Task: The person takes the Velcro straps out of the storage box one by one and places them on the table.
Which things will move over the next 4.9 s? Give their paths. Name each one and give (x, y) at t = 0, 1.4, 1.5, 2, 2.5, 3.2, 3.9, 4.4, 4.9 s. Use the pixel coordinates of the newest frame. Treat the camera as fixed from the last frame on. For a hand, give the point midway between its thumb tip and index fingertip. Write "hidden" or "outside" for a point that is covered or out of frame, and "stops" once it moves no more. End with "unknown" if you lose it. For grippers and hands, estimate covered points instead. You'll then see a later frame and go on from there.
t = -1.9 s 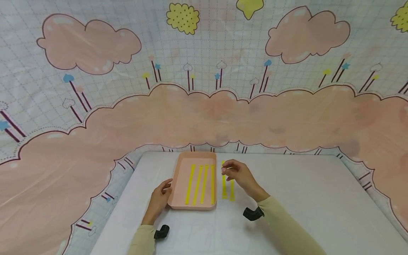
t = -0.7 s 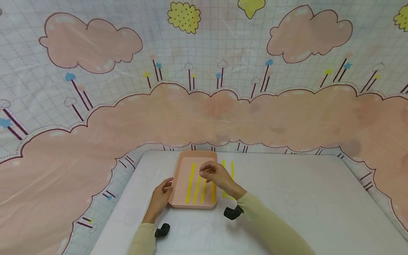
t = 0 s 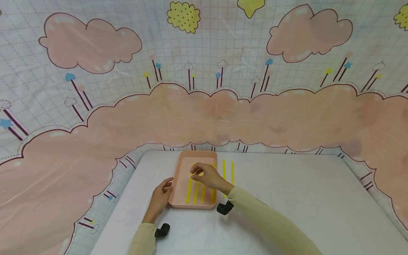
yellow Velcro strap: (191, 183) (191, 183) (191, 183) (190, 184) (189, 184) (188, 184) (188, 181) (193, 173) (200, 167)
right hand: (187, 175) (181, 181) (182, 181) (183, 182) (182, 183) (182, 181) (185, 177) (190, 172) (196, 167)

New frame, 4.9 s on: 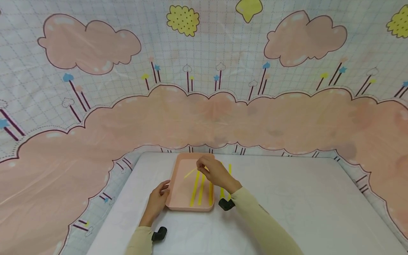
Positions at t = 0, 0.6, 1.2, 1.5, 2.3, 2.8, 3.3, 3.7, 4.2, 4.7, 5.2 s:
yellow Velcro strap: (198, 169) (208, 170) (217, 171) (225, 173) (238, 175) (239, 177) (239, 178) (239, 179) (239, 180) stops
right hand: (194, 169) (202, 165) (214, 166) (221, 168) (234, 170) (236, 172) stops

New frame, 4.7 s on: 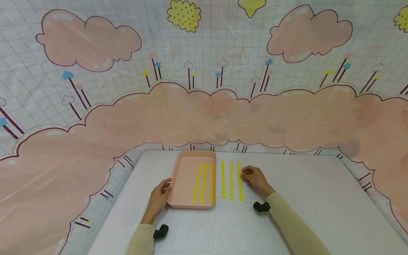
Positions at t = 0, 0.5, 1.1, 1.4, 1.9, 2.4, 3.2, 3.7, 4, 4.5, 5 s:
right hand: (238, 173) (238, 171) (237, 162) (233, 161) (227, 162) (220, 162) (203, 170) (195, 176) (191, 179) (191, 182) (189, 183)

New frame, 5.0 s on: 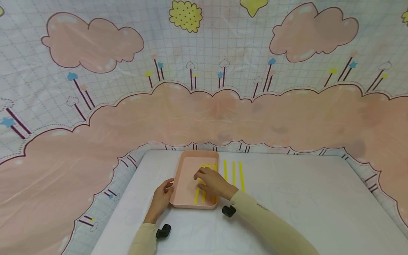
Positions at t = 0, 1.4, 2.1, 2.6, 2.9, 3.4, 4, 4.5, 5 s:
yellow Velcro strap: (199, 184) (199, 184) (198, 185) (194, 185) (194, 182) (194, 178) (197, 177) (204, 174) (212, 172)
right hand: (192, 183) (192, 183) (190, 184) (190, 182) (191, 180) (191, 178) (191, 177) (199, 173) (208, 170)

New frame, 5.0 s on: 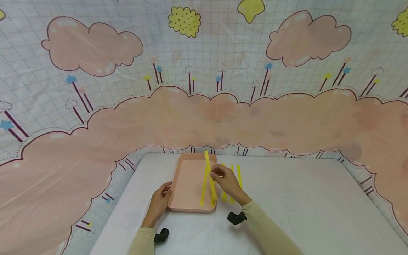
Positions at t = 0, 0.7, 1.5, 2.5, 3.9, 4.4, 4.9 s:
yellow Velcro strap: (210, 175) (223, 175) (234, 177) (249, 182) stops
right hand: (206, 173) (219, 172) (231, 174) (245, 177) stops

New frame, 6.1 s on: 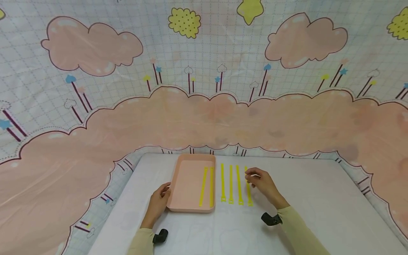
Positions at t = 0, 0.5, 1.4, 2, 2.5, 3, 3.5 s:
right hand: (241, 174) (236, 176) (221, 178) (211, 179) (203, 181) (197, 182) (195, 186)

